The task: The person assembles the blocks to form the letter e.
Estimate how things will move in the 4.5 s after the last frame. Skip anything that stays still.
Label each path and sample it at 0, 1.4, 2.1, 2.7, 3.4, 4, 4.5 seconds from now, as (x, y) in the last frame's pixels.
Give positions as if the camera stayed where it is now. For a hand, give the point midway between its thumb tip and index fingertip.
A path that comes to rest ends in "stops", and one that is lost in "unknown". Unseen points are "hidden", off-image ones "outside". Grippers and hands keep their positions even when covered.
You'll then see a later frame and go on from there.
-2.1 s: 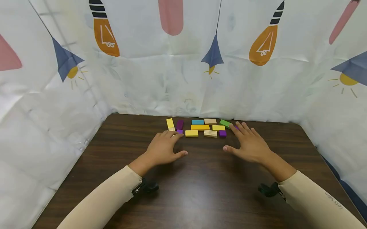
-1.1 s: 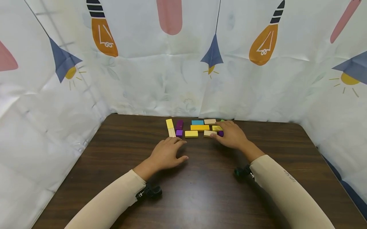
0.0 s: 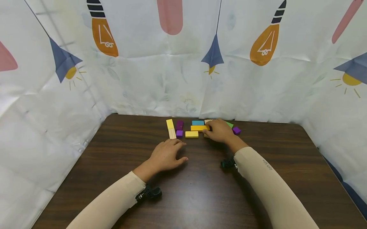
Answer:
long orange block: (200, 128) (199, 129) (204, 133) (204, 146) (202, 157) (201, 163) (200, 164)
left hand: (181, 153) (181, 153) (181, 153) (182, 152) (187, 158) (189, 164) (189, 167)
right hand: (199, 128) (200, 130) (204, 135) (204, 149) (203, 160) (201, 166) (201, 167)

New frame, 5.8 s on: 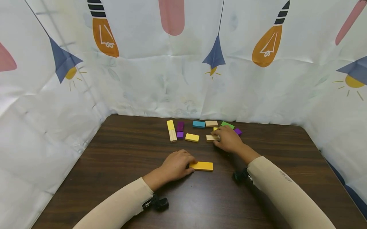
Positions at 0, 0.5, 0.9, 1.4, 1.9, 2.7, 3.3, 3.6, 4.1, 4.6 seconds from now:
striped natural wood block: (213, 137) (214, 139) (220, 146) (223, 155) (225, 164) (224, 165) stops
right hand: (207, 139) (210, 140) (216, 148) (219, 158) (220, 166) (218, 169) (217, 166) (220, 150) (218, 134) (216, 131)

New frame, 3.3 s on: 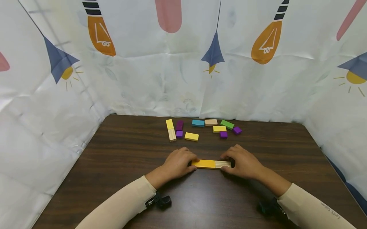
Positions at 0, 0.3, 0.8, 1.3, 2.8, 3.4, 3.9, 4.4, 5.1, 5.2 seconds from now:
short yellow block: (220, 129) (220, 129) (220, 129) (219, 129) (220, 130) (224, 141) (225, 148) (226, 152) stops
right hand: (217, 165) (219, 149) (217, 132) (216, 130) (216, 131) (221, 144) (221, 150) stops

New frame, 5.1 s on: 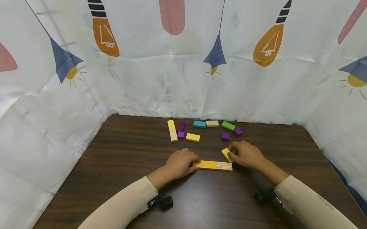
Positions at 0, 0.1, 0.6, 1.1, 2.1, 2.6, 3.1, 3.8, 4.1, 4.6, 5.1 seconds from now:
green block: (229, 126) (229, 126) (229, 126) (228, 125) (227, 124) (221, 131) (217, 137) (215, 141) (215, 142) stops
right hand: (224, 153) (225, 151) (228, 134) (228, 127) (226, 125) (219, 132) (215, 140) (213, 144) (213, 143) (213, 146) (214, 146)

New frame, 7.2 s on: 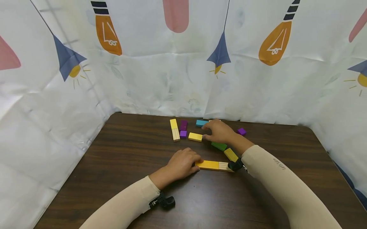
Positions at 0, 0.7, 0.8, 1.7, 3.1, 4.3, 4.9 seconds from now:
short yellow block: (196, 137) (195, 137) (197, 137) (202, 140) stops
right hand: (197, 134) (194, 140) (195, 140) (199, 141) (204, 142) (200, 142) (199, 142)

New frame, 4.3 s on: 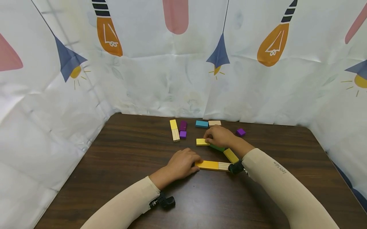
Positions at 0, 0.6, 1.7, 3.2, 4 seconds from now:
left hand: (195, 167) (196, 167) (195, 167) (186, 150) (179, 129)
right hand: (199, 142) (199, 142) (213, 166) (214, 173) (216, 172)

